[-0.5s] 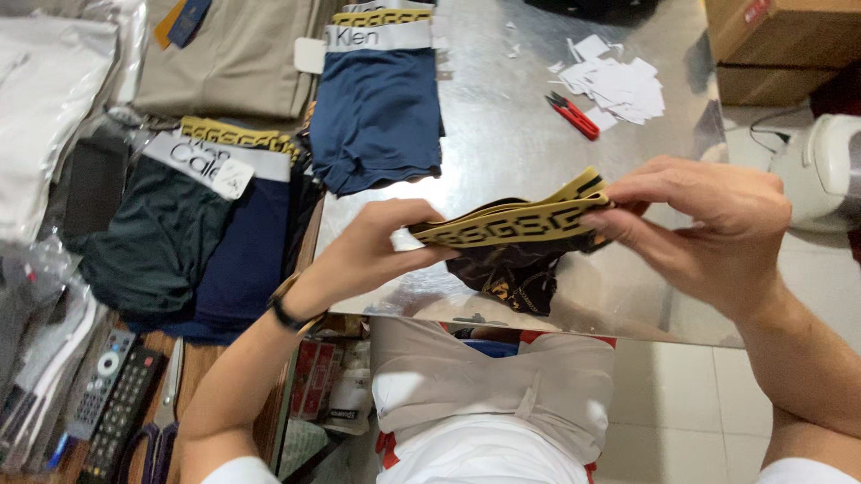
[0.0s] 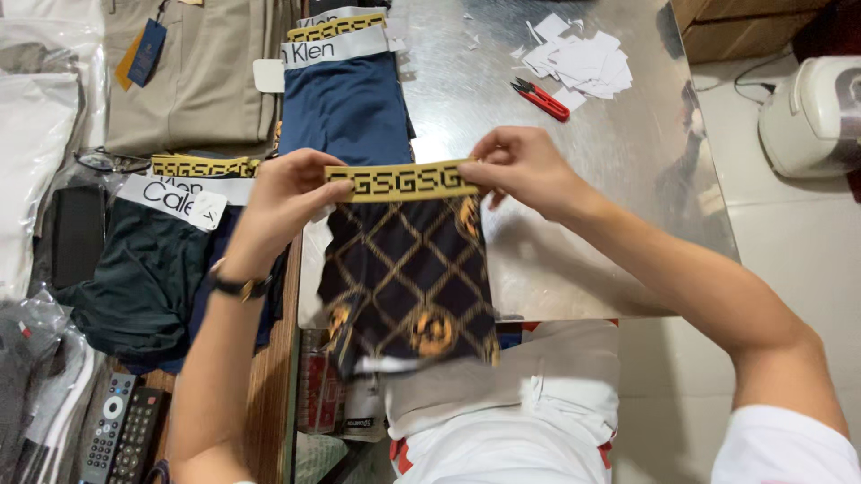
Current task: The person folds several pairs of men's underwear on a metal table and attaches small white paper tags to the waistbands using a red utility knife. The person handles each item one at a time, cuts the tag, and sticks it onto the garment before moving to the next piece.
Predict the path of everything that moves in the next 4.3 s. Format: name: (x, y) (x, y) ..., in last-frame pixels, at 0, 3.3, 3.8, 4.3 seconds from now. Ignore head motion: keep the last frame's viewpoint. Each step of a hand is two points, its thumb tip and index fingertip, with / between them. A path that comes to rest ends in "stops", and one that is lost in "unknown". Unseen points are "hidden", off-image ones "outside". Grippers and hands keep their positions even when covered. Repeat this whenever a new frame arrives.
black and gold patterned boxer briefs: (408, 266) (418, 245) stops
small white paper tag: hidden (565, 70) (592, 34) (587, 34)
right hand: (466, 166)/(471, 163) (568, 48)/(566, 57) outside/(583, 8) (567, 28)/outside

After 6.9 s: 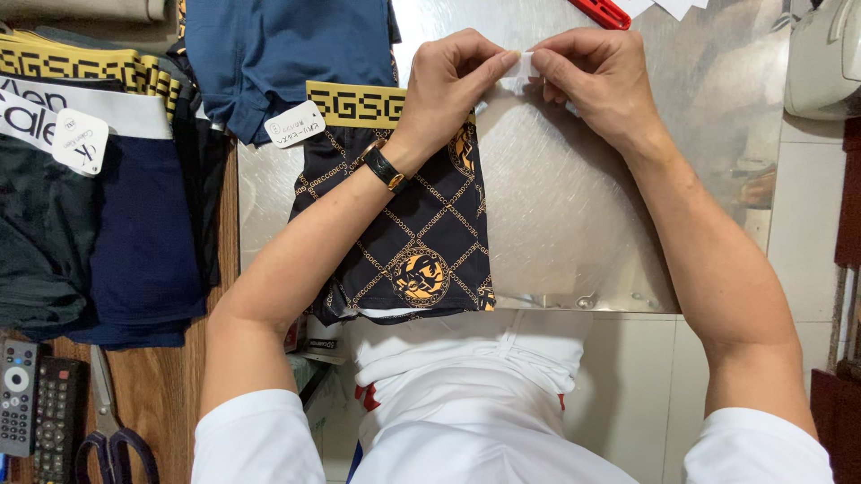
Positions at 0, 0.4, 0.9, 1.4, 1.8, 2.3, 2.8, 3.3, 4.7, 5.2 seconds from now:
red thread snips: (601, 11) (601, 11) (601, 11) (601, 11) (601, 11) (601, 11) (601, 11) outside (514, 42) (513, 40)
small white paper tag: (522, 70) (522, 71) (521, 72) (521, 72) (518, 70) (529, 42) (530, 69) (517, 25) outside outside
left hand: (511, 59)/(507, 65) (511, 57)/(510, 67) (511, 54)/(501, 78) (510, 59)/(508, 63) (515, 60)/(517, 57) (506, 45)/(511, 39) (514, 67)/(517, 58) (503, 41)/(508, 34) (491, 16)/(504, 19) (492, 16)/(505, 17)
right hand: (539, 53)/(532, 57) (541, 50)/(535, 58) (538, 59)/(535, 55) (539, 61)/(539, 58) (528, 62)/(528, 56) (554, 37)/(550, 28) (549, 60)/(550, 70) (567, 31)/outside (534, 54)/(509, 57) (533, 52)/(509, 55)

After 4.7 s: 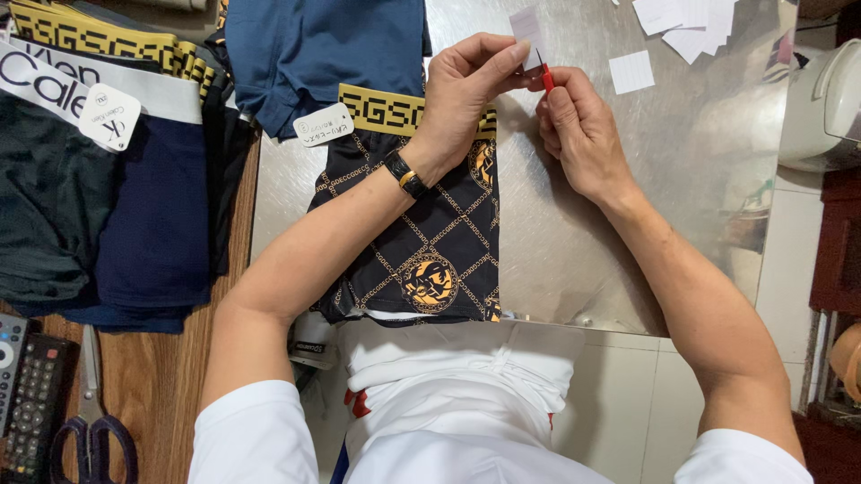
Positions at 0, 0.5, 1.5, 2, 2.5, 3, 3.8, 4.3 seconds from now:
red thread snips: (548, 78) (545, 77) (544, 73) (550, 73) (553, 72) (551, 76) (555, 73) (578, 57)
small white paper tag: (526, 34) (529, 35) (524, 31) (529, 35) (534, 39) (533, 48) (538, 56) (519, 52)
left hand: (518, 51)/(530, 54) (520, 51)/(531, 53) (516, 49)/(528, 48) (521, 56)/(532, 55) (525, 58)/(534, 53) (520, 59)/(532, 56) (529, 70)/(539, 71) (511, 54)/(521, 50)
right hand: (555, 89)/(529, 89) (554, 87)/(530, 87) (551, 84)/(527, 83) (552, 83)/(529, 88) (555, 82)/(532, 88) (555, 85)/(533, 91) (559, 83)/(536, 92) (579, 60)/(547, 75)

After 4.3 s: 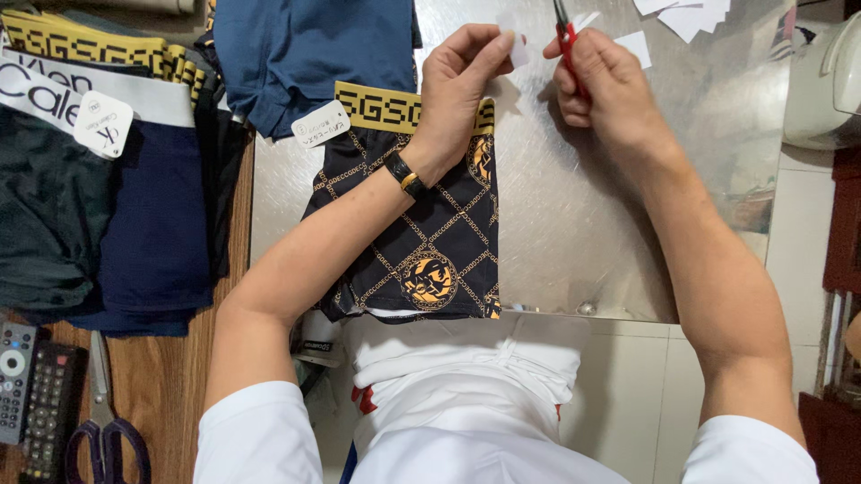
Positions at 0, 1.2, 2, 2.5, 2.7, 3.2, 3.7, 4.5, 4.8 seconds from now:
red thread snips: (568, 40) (669, 87) (680, 234) (638, 62) (627, 54) (542, 72) (540, 71) (544, 73) (548, 77)
small white paper tag: (513, 40) (508, 43) (526, 55) (522, 45) (524, 43) (527, 49) (525, 52) (527, 55) (529, 63)
left hand: (504, 42)/(514, 38) (498, 43)/(511, 43) (514, 49)/(525, 42) (511, 46)/(523, 34) (512, 49)/(524, 37) (515, 52)/(529, 49) (517, 52)/(529, 51) (518, 55)/(529, 54) (521, 61)/(532, 61)
right hand: (574, 46)/(542, 62) (650, 111)/(625, 120) (672, 253)/(626, 245) (641, 26)/(612, 51) (634, 24)/(607, 39) (545, 68)/(522, 84) (543, 69)/(522, 85) (548, 70)/(531, 93) (551, 70)/(534, 96)

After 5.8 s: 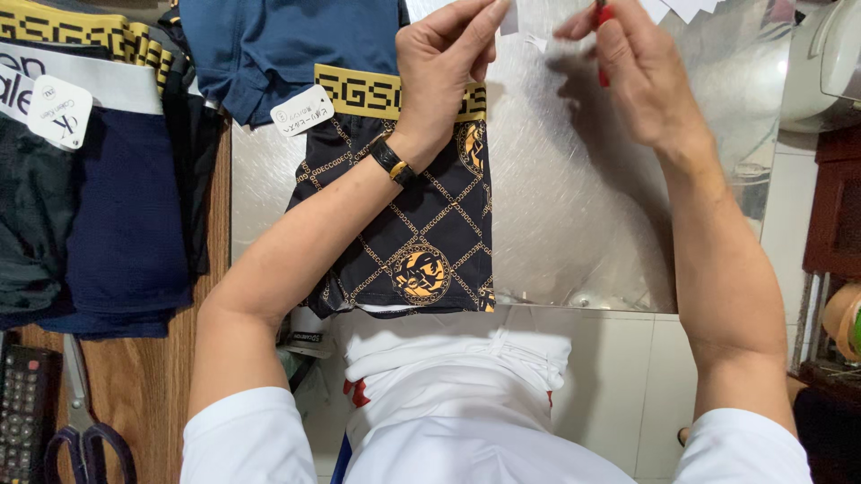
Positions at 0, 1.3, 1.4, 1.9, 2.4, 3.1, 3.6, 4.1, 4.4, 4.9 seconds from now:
red thread snips: (603, 30) (647, 353) (659, 335) (592, 6) (555, 43) (537, 37) (545, 26) (581, 18) (577, 33) (527, 43)
small white paper tag: (509, 16) (542, 21) (528, 25) (524, 34) (509, 21) (508, 21) (511, 18) (542, 48) (534, 50) (508, 14)
left hand: (497, 19)/(508, 5) (522, 27)/(534, 13) (525, 33)/(537, 21) (522, 33)/(530, 9) (497, 22)/(507, 17) (497, 21)/(512, 15) (500, 23)/(511, 15) (535, 72)/(538, 41) (523, 52)/(529, 43) (492, 22)/(502, 8)
right hand: (597, 30)/(574, 46) (640, 347)/(639, 362) (642, 340)/(638, 344) (545, 22)/(543, 19) (574, 26)/(531, 51) (551, 44)/(522, 78) (557, 33)/(534, 65) (560, 30)/(555, 51) (547, 35)/(547, 50) (537, 53)/(517, 72)

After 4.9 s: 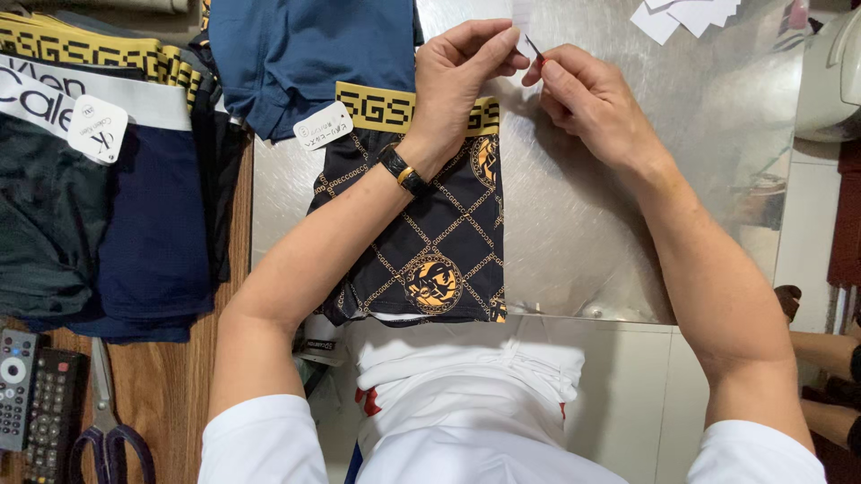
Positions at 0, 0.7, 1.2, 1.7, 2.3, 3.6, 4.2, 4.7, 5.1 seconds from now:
red thread snips: (540, 56) (538, 55) (563, 71) (557, 82) (550, 64) (560, 75) (556, 76) (552, 68) (550, 63)
small white paper tag: (521, 30) (520, 24) (528, 39) (531, 69) (529, 46) (526, 53) (528, 56) (526, 46) (526, 47)
left hand: (505, 37)/(515, 24) (507, 34)/(517, 21) (514, 40)/(526, 40) (521, 54)/(528, 56) (513, 38)/(522, 39) (519, 49)/(520, 58) (520, 54)/(524, 60) (513, 42)/(523, 41) (514, 44)/(525, 43)
right hand: (550, 66)/(530, 85) (546, 65)/(530, 89) (569, 70)/(550, 96) (565, 81)/(549, 108) (563, 63)/(542, 88) (567, 74)/(550, 102) (564, 76)/(549, 104) (560, 55)/(536, 88) (557, 54)/(536, 86)

